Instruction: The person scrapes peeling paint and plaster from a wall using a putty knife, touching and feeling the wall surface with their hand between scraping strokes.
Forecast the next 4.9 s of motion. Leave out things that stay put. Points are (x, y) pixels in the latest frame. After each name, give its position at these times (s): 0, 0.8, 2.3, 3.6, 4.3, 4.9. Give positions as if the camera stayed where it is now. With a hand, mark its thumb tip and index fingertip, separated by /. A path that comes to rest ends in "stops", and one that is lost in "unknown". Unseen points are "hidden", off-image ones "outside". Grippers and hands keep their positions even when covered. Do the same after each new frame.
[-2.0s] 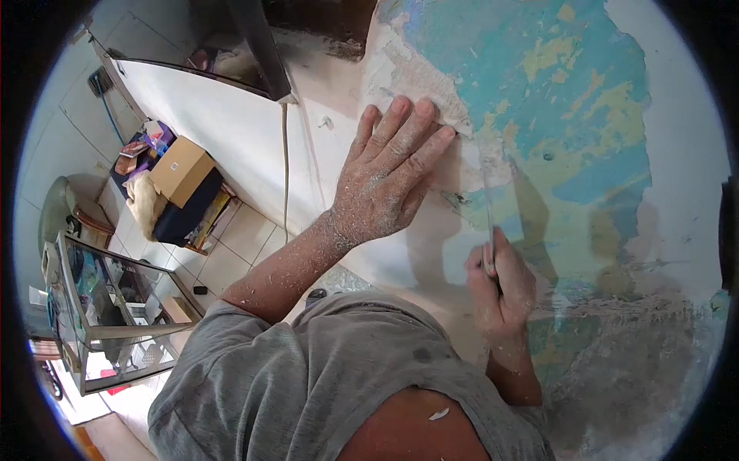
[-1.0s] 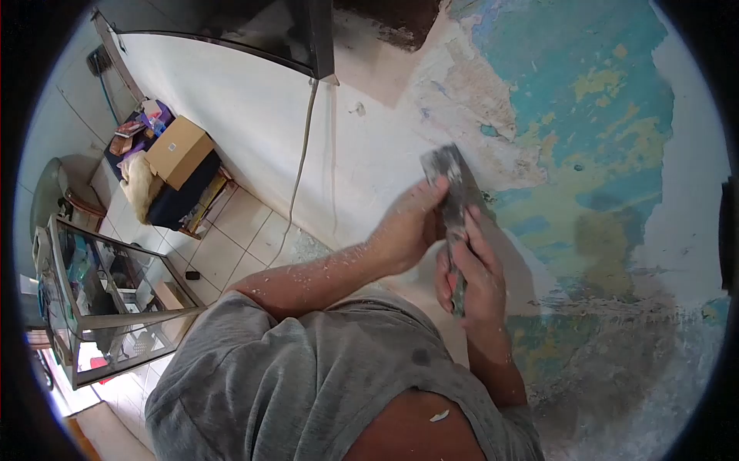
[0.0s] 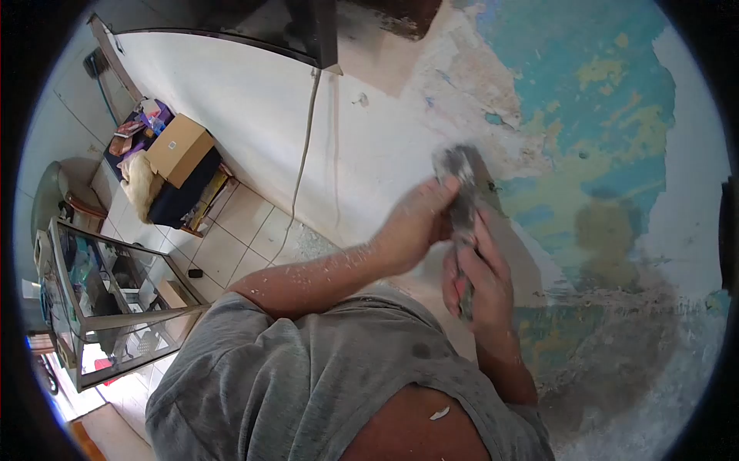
metal putty knife: (462, 219) (451, 209) (441, 153) (441, 142) (417, 164) (445, 128)
left hand: (450, 173)/(471, 184) (437, 161)/(457, 175) (462, 161)/(451, 170) (457, 155)/(427, 168) (439, 168)/(421, 193) (453, 151)/(420, 164)
right hand: (468, 247)/(464, 207) (455, 234)/(452, 196) (443, 193)/(445, 158) (438, 186)/(438, 152) (431, 193)/(424, 163) (443, 171)/(443, 135)

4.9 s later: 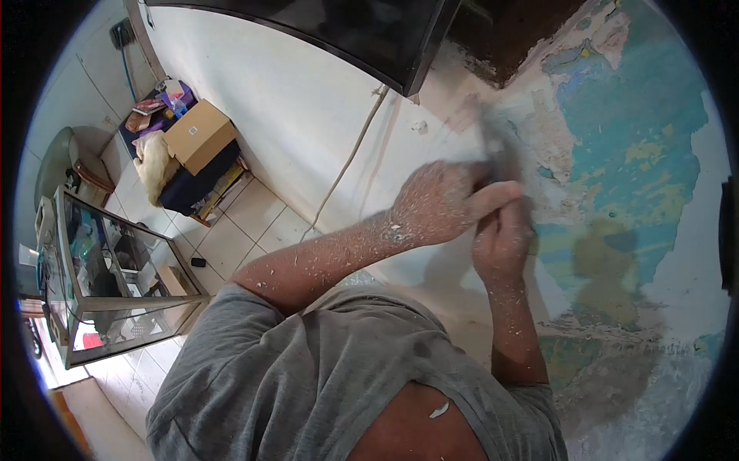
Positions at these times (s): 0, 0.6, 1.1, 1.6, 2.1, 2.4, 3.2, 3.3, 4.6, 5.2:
metal putty knife: (498, 171) (460, 187) (486, 180) (496, 159) (457, 171) (489, 160) (464, 167) (459, 175) (464, 187) (484, 197)
left hand: (505, 196)/(468, 199) (477, 196)/(451, 208) (496, 193)/(460, 202) (505, 187)/(468, 189) (476, 181)/(457, 199) (496, 174)/(468, 188) (477, 182)/(456, 199) (472, 188)/(450, 207) (462, 171)/(472, 195) (465, 141)/(501, 176)
right hand: (488, 209)/(495, 176) (465, 217)/(466, 186) (479, 213)/(481, 177) (488, 207)/(492, 171) (466, 202)/(467, 172) (479, 198)/(481, 168) (466, 196)/(470, 163) (463, 204)/(467, 173) (465, 227)/(470, 182) (483, 252)/(493, 188)

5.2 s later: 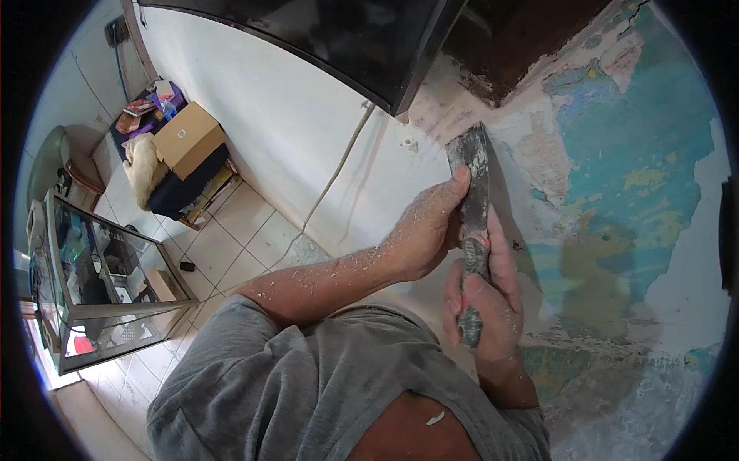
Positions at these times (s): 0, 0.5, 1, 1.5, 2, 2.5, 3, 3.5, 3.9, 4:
metal putty knife: (475, 221) (477, 226) (492, 223) (487, 212) (480, 217) (541, 200) (507, 150) (490, 248) (482, 235) (497, 254)
left hand: (457, 162)/(493, 198) (460, 168)/(491, 201) (467, 161)/(504, 198) (462, 166)/(496, 178) (452, 165)/(479, 201) (531, 201)/(539, 213) (487, 137)/(503, 162) (476, 206)/(493, 223) (466, 185)/(482, 215) (478, 198)/(487, 229)
right hand: (471, 280)/(484, 211) (476, 282)/(480, 213) (501, 284)/(503, 216) (492, 263)/(488, 190) (490, 264)/(482, 206) (536, 252)/(541, 181) (529, 185)/(500, 133) (506, 286)/(492, 237) (497, 266)/(485, 228) (507, 277)/(495, 237)

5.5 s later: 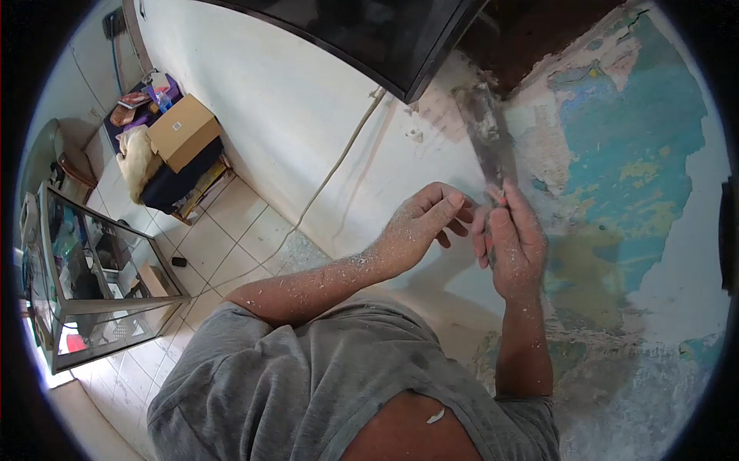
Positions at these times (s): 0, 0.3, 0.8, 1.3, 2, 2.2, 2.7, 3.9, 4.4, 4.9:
metal putty knife: (493, 175) (466, 232) (484, 259) (496, 275) (472, 267) (476, 295) (537, 300) (506, 278) (509, 285) (494, 274)
left hand: (458, 191)/(464, 207) (463, 219)/(462, 233) (477, 216)/(486, 242) (486, 227)/(494, 248) (463, 229)/(475, 247) (469, 262)/(475, 280) (530, 272)/(533, 294) (506, 255)/(512, 277) (501, 259)/(513, 277) (494, 250)/(495, 269)
right hand: (486, 212)/(479, 177) (468, 259)/(464, 228) (489, 284)/(486, 254) (502, 294)/(496, 265) (478, 296)/(476, 265) (478, 327)/(483, 300) (535, 336)/(544, 311) (508, 310)/(516, 289) (512, 319)/(520, 295) (498, 306)/(503, 284)

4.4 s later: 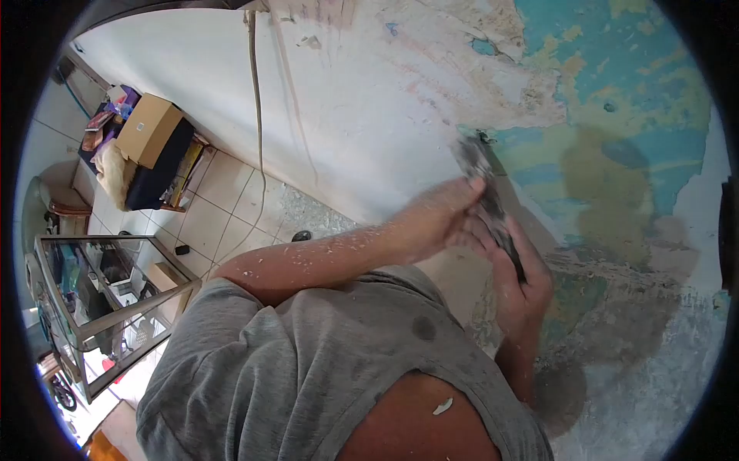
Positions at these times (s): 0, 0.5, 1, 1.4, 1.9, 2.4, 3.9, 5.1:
metal putty knife: (492, 207) (470, 194) (493, 232) (572, 273) (608, 272) (572, 257) (598, 263) (574, 236)
left hand: (472, 171)/(497, 196) (459, 160)/(472, 187) (472, 188)/(482, 214) (515, 261)/(507, 277) (507, 115)/(536, 74) (514, 117)/(544, 73) unknown
right hand: (503, 254)/(510, 220) (482, 237)/(487, 206) (511, 291)/(520, 261) (640, 330)/(629, 311) (646, 318)/(626, 319) (617, 280)/(601, 285) (608, 279)/(603, 290) (625, 291)/(617, 302)

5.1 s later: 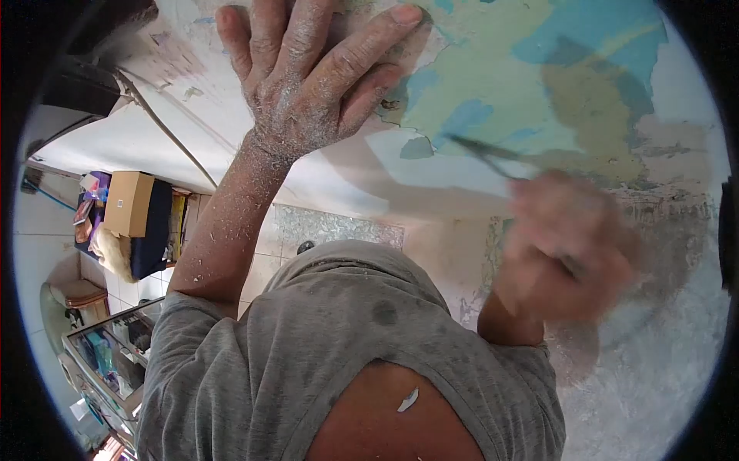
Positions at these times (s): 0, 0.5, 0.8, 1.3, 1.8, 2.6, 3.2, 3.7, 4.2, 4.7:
metal putty knife: (512, 181) (426, 169) (428, 172) (420, 174) (394, 162) (393, 172) (358, 169) (311, 158) (407, 144) (412, 150)
left hand: (396, 65)/(389, 8) (379, 57)/(395, 14) (330, 93)/(338, 55) (329, 95)/(335, 58) (327, 92)/(337, 60) (317, 91)/(332, 63) (285, 107)/(279, 74) (288, 109)/(278, 78) (289, 110)/(281, 78) (289, 117)/(281, 85)
right hand: (610, 239)/(601, 256) (507, 177)/(486, 192) (545, 216)/(510, 217) (576, 243)/(515, 230) (508, 192)/(475, 188) (595, 303)/(504, 231) (550, 259)/(511, 283) (423, 212)/(418, 187) (610, 228)/(529, 158) (609, 265)/(517, 181)

